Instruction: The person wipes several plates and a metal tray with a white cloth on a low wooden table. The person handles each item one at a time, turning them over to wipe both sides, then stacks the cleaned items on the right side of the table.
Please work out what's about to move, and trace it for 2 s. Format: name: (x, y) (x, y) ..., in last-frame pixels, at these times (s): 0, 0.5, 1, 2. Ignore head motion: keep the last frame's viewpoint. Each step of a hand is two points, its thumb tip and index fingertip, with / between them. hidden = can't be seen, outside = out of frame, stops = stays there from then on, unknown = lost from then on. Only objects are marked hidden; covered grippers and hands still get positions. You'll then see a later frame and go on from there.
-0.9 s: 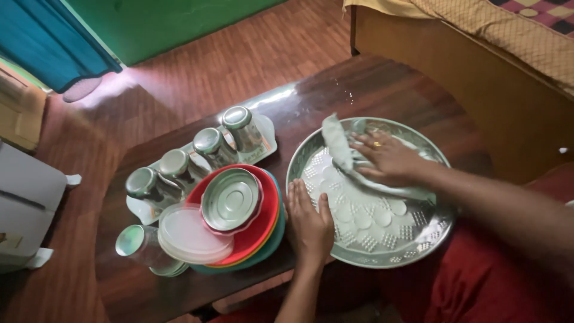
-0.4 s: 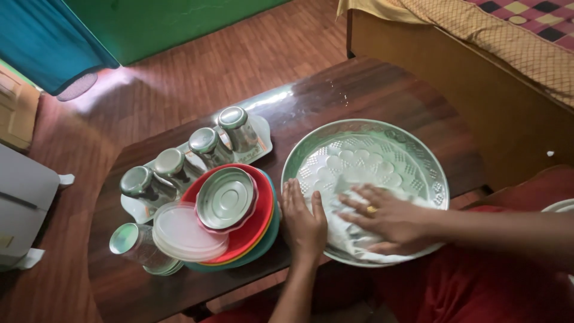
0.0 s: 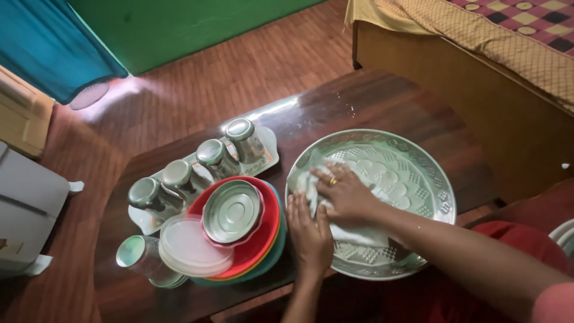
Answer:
white cloth: (339, 208) (383, 201) (335, 206) (335, 191)
large round embossed metal tray: (370, 204) (378, 212) stops
left hand: (322, 208)/(302, 193) (315, 213)/(301, 192) (312, 212)/(296, 193) (309, 207)/(291, 193)
right hand: (320, 211)/(311, 180) (361, 199)/(374, 164) (319, 211)/(317, 179) (321, 192)/(321, 166)

